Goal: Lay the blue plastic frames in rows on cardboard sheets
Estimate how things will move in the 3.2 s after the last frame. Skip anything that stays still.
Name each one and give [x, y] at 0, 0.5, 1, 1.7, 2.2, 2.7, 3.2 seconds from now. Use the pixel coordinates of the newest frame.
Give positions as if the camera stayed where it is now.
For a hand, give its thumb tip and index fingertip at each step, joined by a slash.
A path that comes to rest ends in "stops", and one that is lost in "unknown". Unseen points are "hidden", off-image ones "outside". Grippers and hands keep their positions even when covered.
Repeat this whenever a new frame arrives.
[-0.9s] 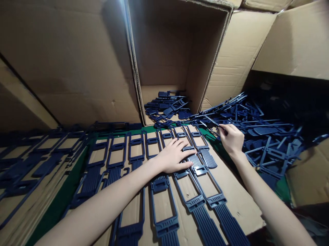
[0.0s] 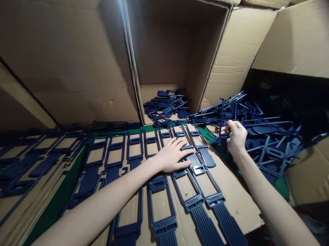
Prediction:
blue plastic frame: [223, 124] [230, 134] [208, 136] [208, 136] [221, 140] [230, 151] [249, 183]
right hand: [229, 121]/[230, 126] [235, 120]/[224, 128] [205, 139]/[208, 137] [204, 141]/[205, 137] [214, 129]/[218, 130] [218, 131]/[215, 129] [230, 155]/[231, 156]

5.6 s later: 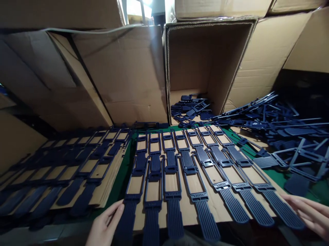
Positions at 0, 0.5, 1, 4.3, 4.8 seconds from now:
cardboard sheet with rows of blue frames: [189, 171] [190, 172] [189, 170] [65, 170] [65, 170]
left hand: [125, 204]/[125, 200] [126, 203]/[123, 195] [125, 198]/[121, 187] outside unknown

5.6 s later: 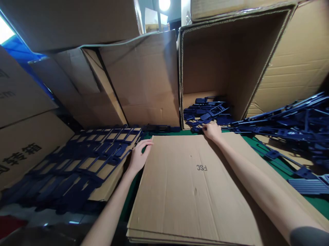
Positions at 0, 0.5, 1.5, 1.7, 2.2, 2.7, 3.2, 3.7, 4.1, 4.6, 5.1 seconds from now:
blue plastic frame: [199, 129] [199, 128] [212, 141] [187, 152] [173, 157] [165, 156] [150, 156] [152, 154] stops
blue plastic frame: hidden hidden hidden hidden hidden hidden [168, 131] [168, 131] [171, 131] [173, 125] [177, 134]
left hand: [150, 147]/[154, 146] [155, 142]/[155, 136] [155, 142]/[153, 135] [155, 142]/[153, 134] [152, 145]/[153, 136] [152, 146]/[154, 136] [154, 143]/[154, 136] stops
right hand: [204, 129]/[203, 129] [203, 131]/[195, 129] [196, 108]/[197, 109] [179, 122]/[182, 123] [177, 145]/[175, 145] [167, 156]/[167, 158] [157, 153]/[159, 154] [172, 135]/[172, 133] [176, 134]/[178, 136] [181, 124]/[178, 125] unknown

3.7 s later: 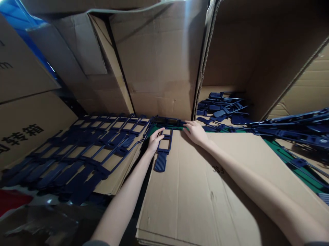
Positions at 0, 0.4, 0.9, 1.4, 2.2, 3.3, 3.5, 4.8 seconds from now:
blue plastic frame: [179, 124] [181, 125] [186, 119] [190, 129] [197, 148] [166, 196] [159, 200] [157, 191]
right hand: [183, 129]/[182, 127] [187, 129]/[187, 131] [195, 119]/[191, 119] unknown

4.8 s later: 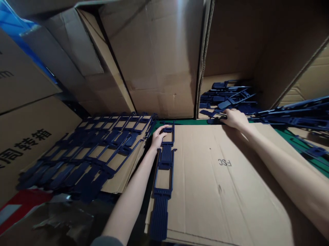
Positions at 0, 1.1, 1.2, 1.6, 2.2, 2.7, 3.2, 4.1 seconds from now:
blue plastic frame: [217, 115] [246, 74] [247, 65] [222, 81] [192, 101] [198, 126] [193, 140] [187, 144]
right hand: [220, 118]/[223, 113] [239, 86]/[244, 77] [246, 76]/[237, 75] [222, 85]/[219, 98] [202, 117]/[205, 115] [207, 127]/[207, 129] [198, 132]/[192, 136] [191, 130]/[182, 131]

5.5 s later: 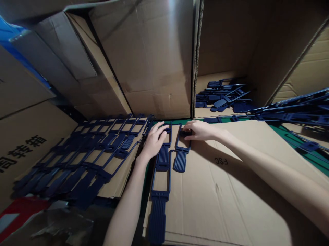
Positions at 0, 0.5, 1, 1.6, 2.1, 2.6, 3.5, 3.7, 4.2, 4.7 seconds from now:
left hand: [165, 132]/[170, 127] [174, 143]/[177, 136] [175, 144]/[178, 135] [177, 145]/[179, 139] [177, 145]/[179, 139] [176, 145]/[179, 139] [176, 145]/[179, 139] [177, 145]/[179, 139] [176, 144]/[180, 141] [178, 146]/[177, 135]
right hand: [185, 137]/[183, 133] [182, 135]/[179, 132] [180, 134]/[178, 130] [185, 126]/[186, 127] [184, 127]/[182, 127] [189, 123]/[194, 128] [195, 121]/[199, 125] [195, 122]/[199, 126] [196, 122]/[201, 127] [196, 122]/[198, 124]

